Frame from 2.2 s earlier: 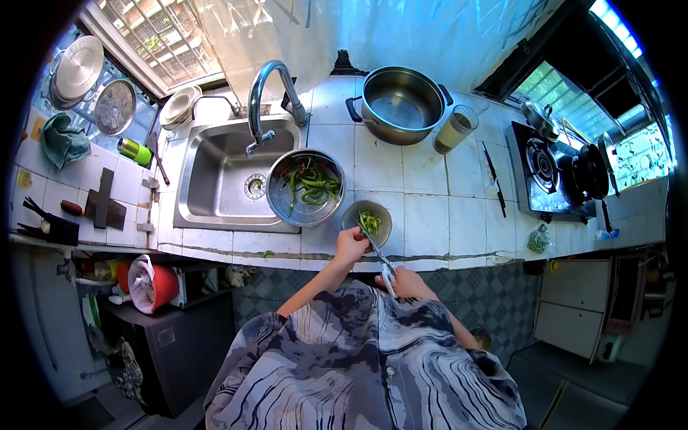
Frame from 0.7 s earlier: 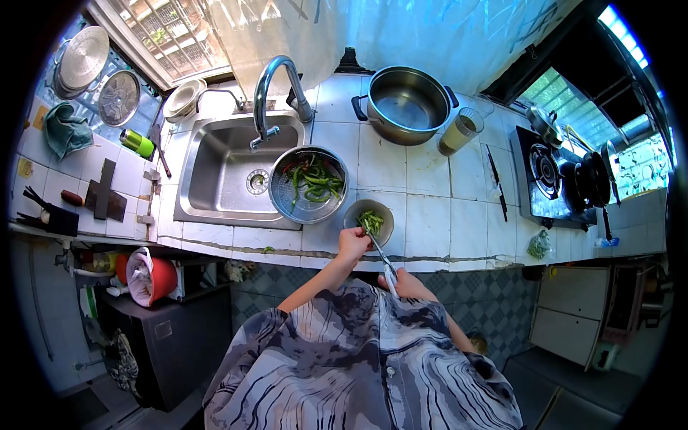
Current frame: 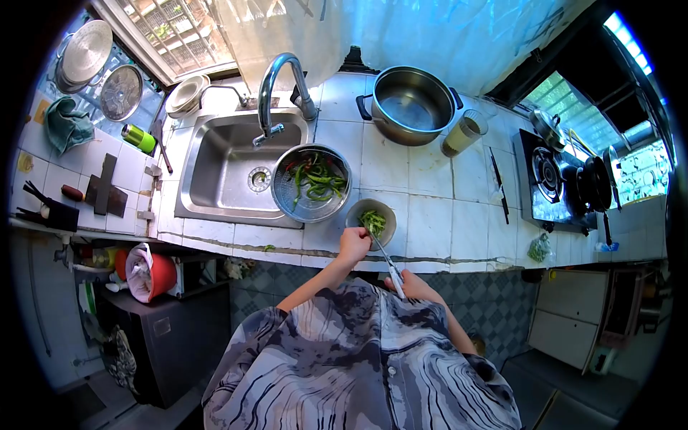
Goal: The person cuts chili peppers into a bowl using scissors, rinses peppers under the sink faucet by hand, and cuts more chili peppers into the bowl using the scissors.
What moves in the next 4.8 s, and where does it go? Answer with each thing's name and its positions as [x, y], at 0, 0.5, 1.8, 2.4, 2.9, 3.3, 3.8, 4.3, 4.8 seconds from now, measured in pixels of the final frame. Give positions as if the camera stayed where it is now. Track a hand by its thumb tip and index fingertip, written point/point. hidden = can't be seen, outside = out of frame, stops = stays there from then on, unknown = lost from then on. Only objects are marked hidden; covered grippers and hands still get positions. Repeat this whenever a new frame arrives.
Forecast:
white-handled kitchen scissors: [389, 262] [397, 263] [360, 228] [336, 227] [357, 246] [385, 262] [390, 267] [388, 264] [385, 260]
long green chili pepper: hidden hidden [312, 197] [303, 224] [328, 225] [370, 242] [374, 241] [371, 237] [371, 232]
left hand: [370, 237]/[373, 237] [338, 222]/[338, 221] [311, 185]/[314, 187] [299, 212]/[304, 212] [326, 216]/[330, 214] [373, 238]/[375, 232] [375, 240]/[373, 231] [375, 241]/[372, 226] [373, 235]/[370, 221]
right hand: [386, 281]/[397, 282] [391, 280]/[403, 286] [357, 245]/[363, 245] [335, 240]/[347, 245] [352, 262]/[359, 262] [379, 273]/[383, 277] [382, 279]/[388, 286] [384, 274]/[391, 288] [380, 271]/[386, 280]

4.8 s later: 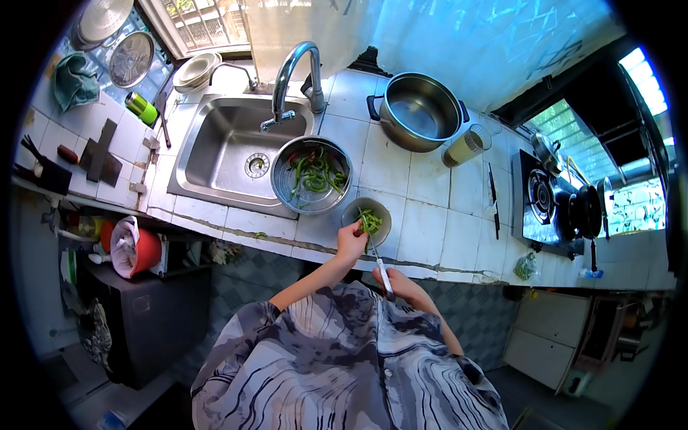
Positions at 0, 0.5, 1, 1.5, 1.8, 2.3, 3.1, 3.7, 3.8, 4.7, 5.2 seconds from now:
left hand: [367, 233]/[366, 220] [367, 239]/[365, 223] [370, 243]/[370, 232] [368, 234]/[365, 222] [367, 234]/[364, 221] [369, 239]/[370, 223] [369, 245]/[372, 234] [365, 236]/[366, 224] stops

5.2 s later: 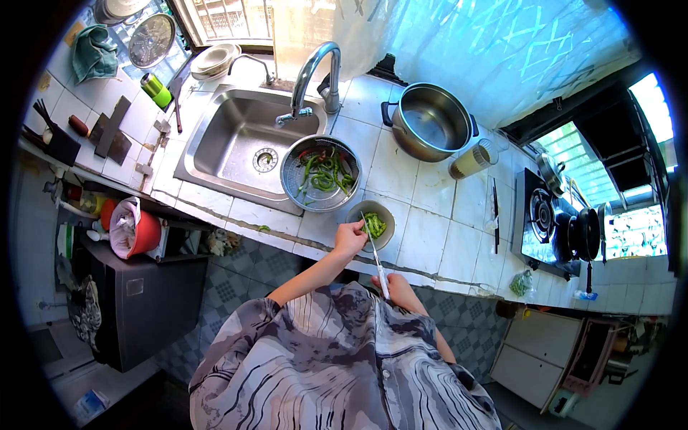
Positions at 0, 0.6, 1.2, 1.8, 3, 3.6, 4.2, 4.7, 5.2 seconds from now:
white-handled kitchen scissors: [380, 267] [380, 265] [382, 266] [386, 265] [330, 216] [372, 252] [379, 271] [378, 269] [384, 270]
curved green chili pepper: hidden hidden hidden hidden [305, 198] [360, 226] [368, 250] [368, 245] [371, 237]
left hand: [366, 235]/[367, 224] [365, 231]/[368, 226] [365, 231]/[363, 223] [307, 170]/[306, 170] [303, 192]/[309, 189] [362, 222]/[364, 214] [371, 247]/[373, 238] [368, 242]/[372, 232] [367, 237]/[371, 224]
right hand: [372, 279]/[382, 290] [373, 285]/[389, 285] [374, 284]/[389, 290] [379, 285]/[389, 291] [325, 228]/[337, 238] [362, 265]/[371, 266] [371, 284]/[379, 290] [372, 283]/[380, 289] [375, 284]/[384, 283]

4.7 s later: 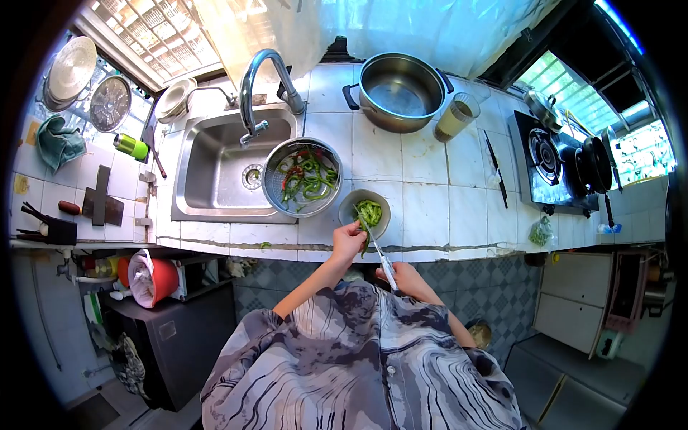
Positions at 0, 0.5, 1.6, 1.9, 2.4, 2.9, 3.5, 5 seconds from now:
white-handled kitchen scissors: [382, 257] [388, 257] [348, 239] [333, 236] [331, 230] [340, 230] [333, 227] [329, 234]
curved green chili pepper: [365, 235] [365, 227] [316, 203] [300, 199] [300, 206] [284, 195] [290, 191] [291, 200]
left hand: [365, 233]/[366, 221] [361, 229]/[363, 214] [322, 214]/[314, 196] [311, 214]/[302, 195] [302, 215]/[293, 200] [284, 196]/[271, 188] [294, 196]/[280, 188] [294, 207]/[293, 201]
right hand: [378, 273]/[389, 276] [381, 274]/[392, 269] [345, 267]/[367, 254] [330, 259]/[353, 252] [332, 236]/[339, 253] [338, 240]/[346, 252] [329, 250]/[353, 237] [327, 253]/[347, 248]

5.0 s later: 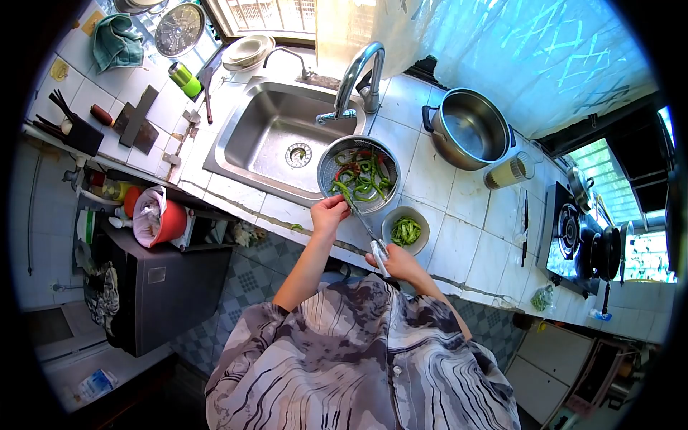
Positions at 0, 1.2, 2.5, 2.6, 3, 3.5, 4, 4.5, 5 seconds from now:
white-handled kitchen scissors: [373, 240] [409, 266] [425, 272] [425, 272] [416, 268] [385, 250] [360, 215] [353, 215] [353, 215]
curved green chili pepper: [344, 193] [397, 230] [407, 232] hidden hidden hidden hidden hidden hidden
small red chili peppers: hidden hidden hidden hidden hidden [350, 156] [340, 180] [337, 184] [339, 188]
left hand: [346, 202]/[345, 196] [396, 233]/[397, 230] [399, 228]/[399, 224] [383, 206]/[384, 204] [357, 171]/[362, 170] [347, 158]/[347, 151] [342, 182]/[343, 174] [339, 188]/[341, 181] [337, 193]/[341, 187]
right hand: [367, 258]/[383, 258] [399, 290]/[421, 287] [413, 293]/[430, 295] [413, 293]/[430, 295] [405, 291]/[422, 292] [377, 263]/[379, 267] [360, 222]/[355, 242] [353, 221]/[349, 241] [356, 219]/[345, 243]

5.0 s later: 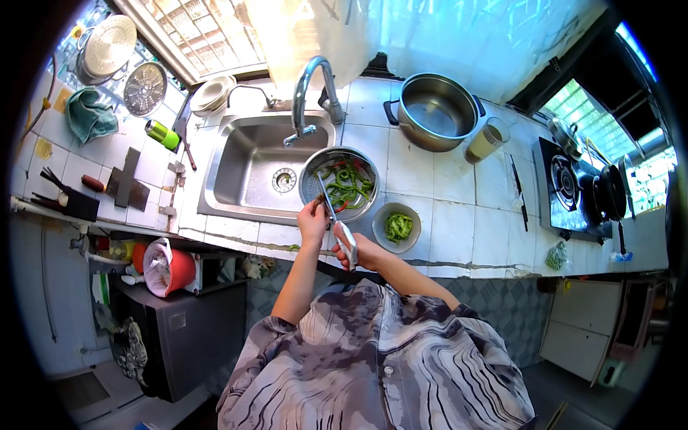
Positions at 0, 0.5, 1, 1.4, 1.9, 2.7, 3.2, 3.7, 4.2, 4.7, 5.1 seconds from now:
white-handled kitchen scissors: [337, 223] [397, 254] [418, 267] [416, 267] [411, 265] stops
small red chili peppers: [321, 201] [373, 220] [397, 237] [397, 240] [392, 235] stops
left hand: [321, 206]/[324, 200] [371, 222]/[374, 217] [400, 240]/[402, 236] [402, 242]/[403, 240] [395, 238]/[397, 234] [394, 233]/[397, 230] stops
right hand: [339, 226]/[336, 251] [394, 265]/[394, 277] [416, 275]/[408, 292] [414, 274]/[408, 293] [408, 274]/[405, 289] [406, 276]/[407, 290] [406, 271]/[404, 287] [406, 274]/[407, 290] stops

